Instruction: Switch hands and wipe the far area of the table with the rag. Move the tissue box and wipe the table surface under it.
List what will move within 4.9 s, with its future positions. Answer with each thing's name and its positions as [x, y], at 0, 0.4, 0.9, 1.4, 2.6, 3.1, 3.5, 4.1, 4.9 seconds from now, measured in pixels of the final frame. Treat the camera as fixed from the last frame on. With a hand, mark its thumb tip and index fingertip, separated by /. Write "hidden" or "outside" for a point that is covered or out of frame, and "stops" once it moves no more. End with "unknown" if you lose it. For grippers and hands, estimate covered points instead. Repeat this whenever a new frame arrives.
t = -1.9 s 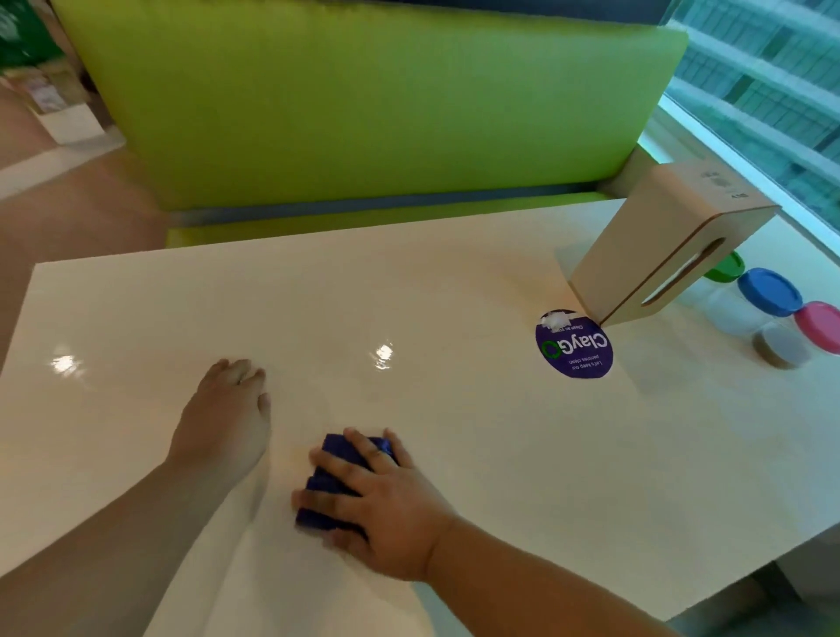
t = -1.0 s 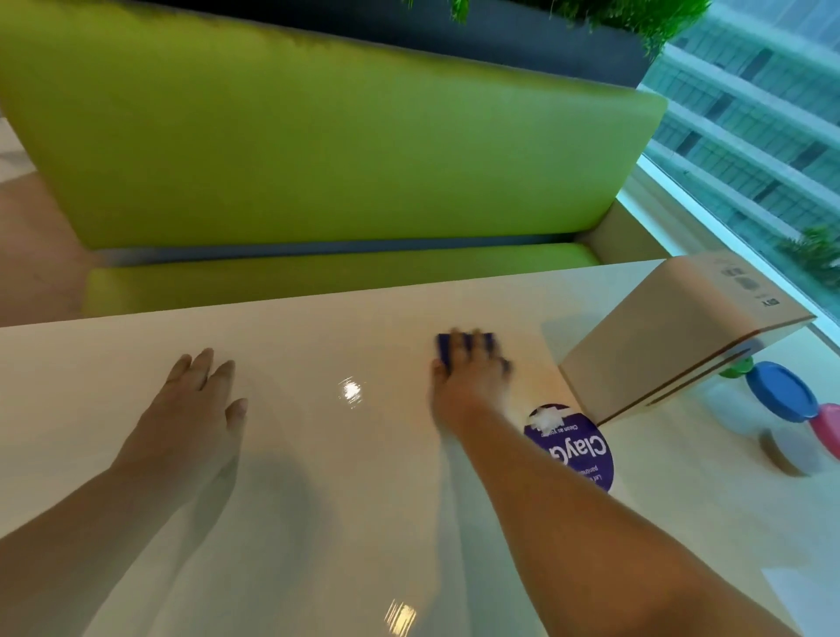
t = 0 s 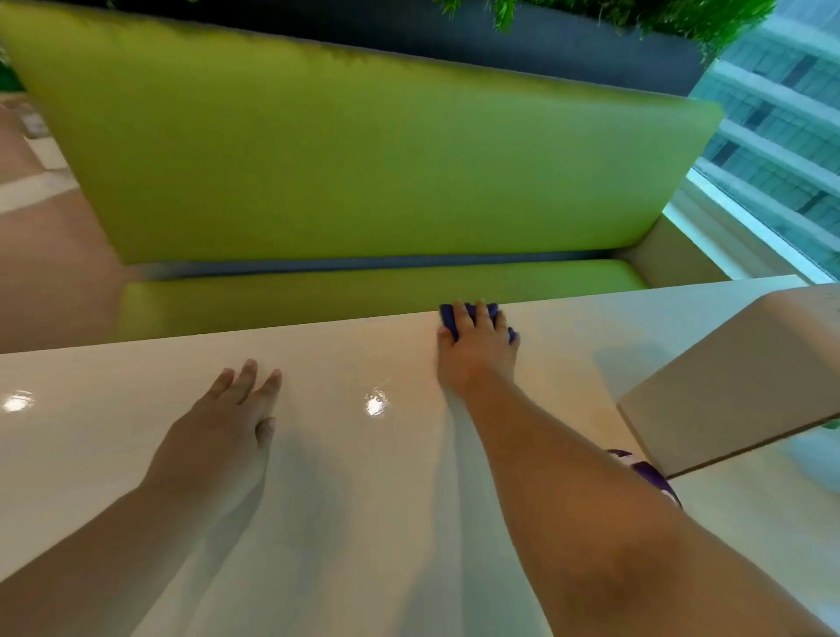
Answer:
dark blue rag: [474, 323] [394, 352] [201, 608] outside outside [793, 624] outside [672, 528] [554, 383]
wooden tissue box: [748, 381] [748, 381] [748, 381] [748, 381] [748, 381] [756, 383] outside stops
left hand: [271, 408]/[277, 359] [145, 441]/[155, 405] [81, 511]/[101, 467] [123, 547]/[141, 488] [731, 495]/[659, 388] [828, 434]/[819, 307] outside [491, 459]/[473, 421] [414, 473]/[414, 414]
right hand: [445, 326]/[458, 301] [369, 369]/[369, 331] outside/[148, 615] outside outside/[628, 618] [783, 634]/[738, 563] outside/[675, 618] [681, 488]/[663, 453] [533, 389]/[537, 355]

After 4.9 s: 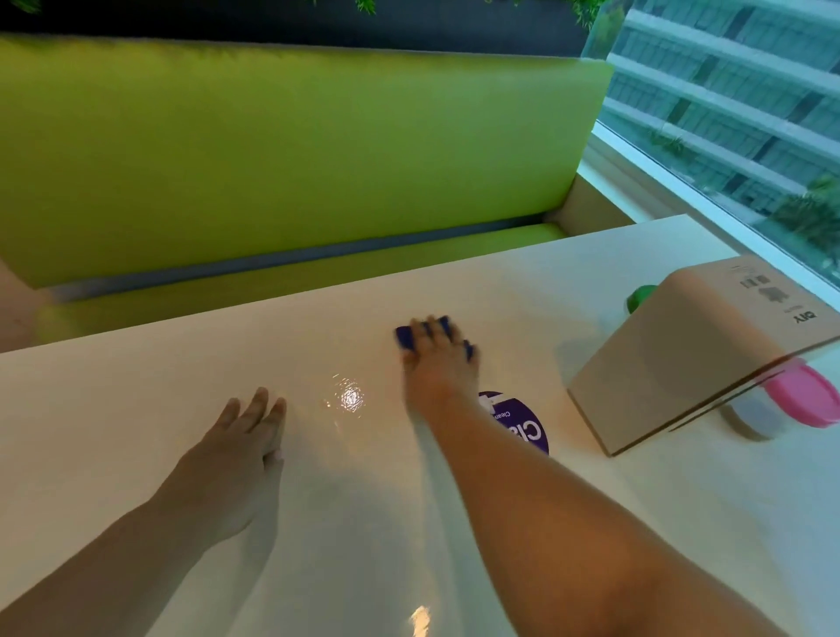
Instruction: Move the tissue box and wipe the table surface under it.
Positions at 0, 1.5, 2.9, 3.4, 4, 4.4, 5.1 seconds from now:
dark blue rag: [432, 340] [606, 559] [612, 606] outside outside [319, 591] [194, 547]
left hand: [282, 437]/[283, 385] [315, 479]/[307, 435] outside/[167, 574] outside/[65, 616] outside/[20, 632] outside/[41, 612] [75, 555]/[54, 480]
right hand: [410, 348]/[416, 316] [610, 562]/[588, 512] [601, 593]/[585, 548] outside outside [314, 604]/[325, 532] [221, 535]/[184, 496]

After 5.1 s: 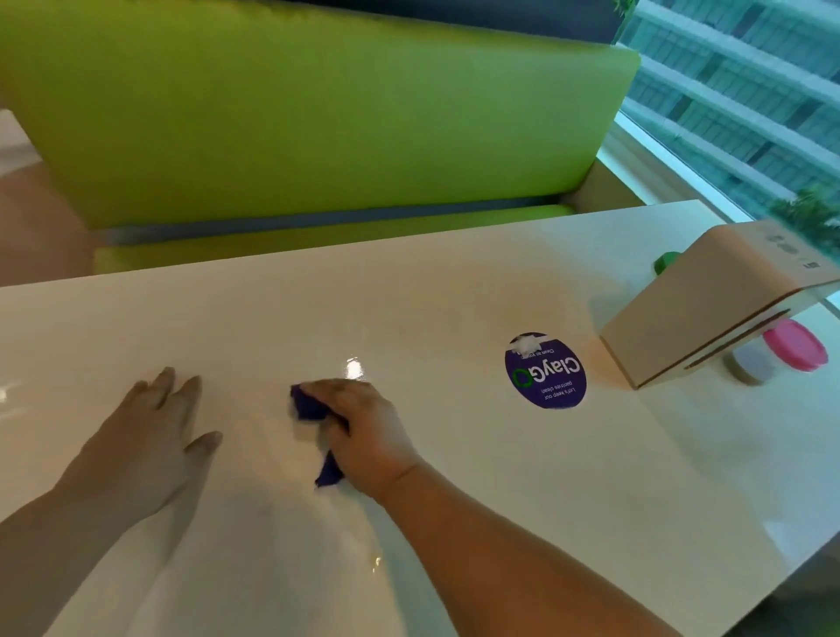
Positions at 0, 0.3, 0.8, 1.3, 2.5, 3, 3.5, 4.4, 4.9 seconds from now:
dark blue rag: [322, 424] [510, 308] [299, 430] [392, 324] [379, 529] outside outside [319, 482] outside
left hand: [219, 429]/[191, 374] [224, 424]/[198, 365] [223, 428]/[197, 367] [224, 422]/[197, 363] [105, 602]/[105, 517] [73, 614]/[86, 534] [109, 630]/[112, 546] outside outside
right hand: [343, 416]/[310, 386] [521, 307]/[512, 292] [324, 423]/[282, 395] [392, 328]/[376, 306] [358, 564]/[343, 503] outside outside [326, 490]/[311, 429] outside

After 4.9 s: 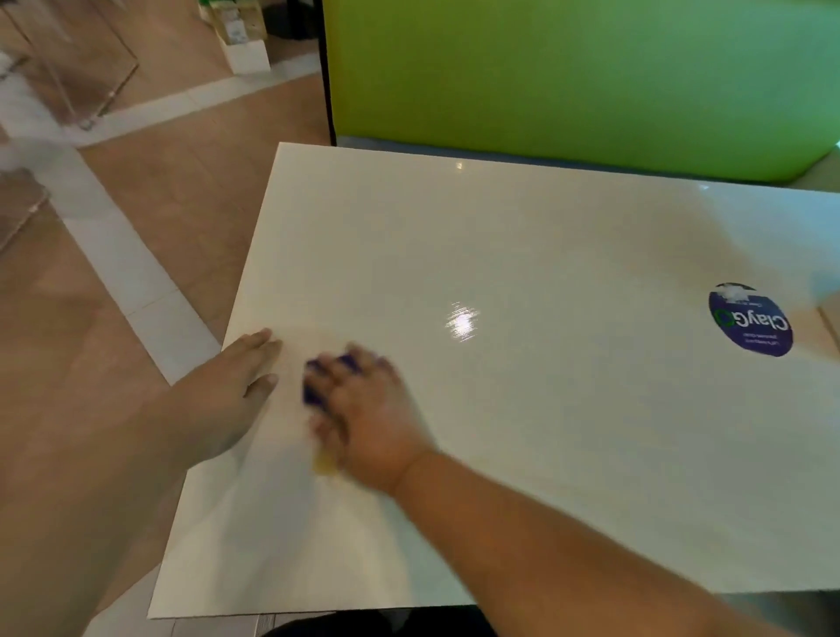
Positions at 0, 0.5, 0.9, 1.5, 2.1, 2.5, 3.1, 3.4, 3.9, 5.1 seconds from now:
dark blue rag: [333, 385] [416, 439] [286, 502] [588, 529] [229, 597] [244, 591] [807, 581] [743, 482] [739, 488] [570, 341]
left hand: [274, 371]/[283, 333] [273, 390]/[272, 347] [273, 390]/[272, 348] [294, 397]/[292, 356] [300, 384]/[296, 340] [269, 384]/[264, 343] [384, 357]/[381, 318] [384, 354]/[383, 318] [375, 365]/[376, 330] [374, 370]/[388, 324]
right hand: [314, 416]/[311, 368] [412, 473]/[389, 433] [245, 588]/[257, 498] [577, 538]/[564, 490] outside [278, 606]/[225, 591] [823, 586]/[825, 548] [772, 473]/[781, 452] [697, 481]/[731, 450] [545, 349]/[557, 317]

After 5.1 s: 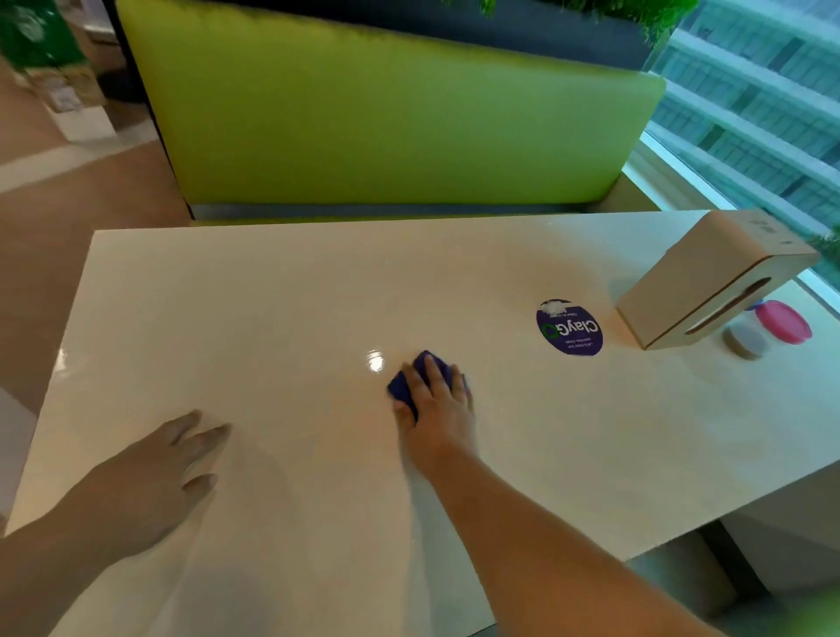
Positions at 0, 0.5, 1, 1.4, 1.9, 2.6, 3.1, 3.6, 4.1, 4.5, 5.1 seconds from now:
dark blue rag: [421, 384] [478, 330] [243, 351] [479, 266] [226, 273] [103, 574] [155, 520] [318, 456] [469, 513] [377, 610] [581, 523]
right hand: [399, 397]/[408, 362] [459, 337]/[471, 315] [232, 379]/[221, 345] [463, 267]/[478, 254] [210, 288]/[212, 259] [106, 630]/[52, 594] [135, 566]/[125, 506] [288, 487]/[300, 438] [448, 537]/[456, 482] outside/[356, 584] [562, 540]/[566, 493]

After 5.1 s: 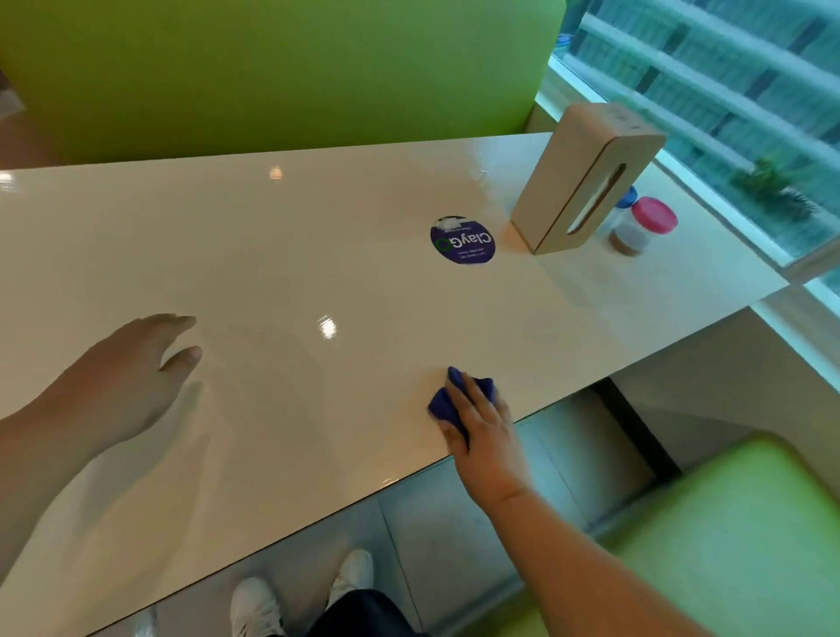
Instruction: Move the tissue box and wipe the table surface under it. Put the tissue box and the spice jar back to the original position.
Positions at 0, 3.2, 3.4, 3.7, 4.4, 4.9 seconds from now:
dark blue rag: [461, 402] [532, 371] [414, 463] [364, 489] [137, 253] [174, 228]
right hand: [443, 419]/[448, 380] [521, 385]/[521, 361] [412, 495]/[396, 460] [353, 530]/[340, 497] [111, 287]/[106, 233] [187, 254]/[174, 197]

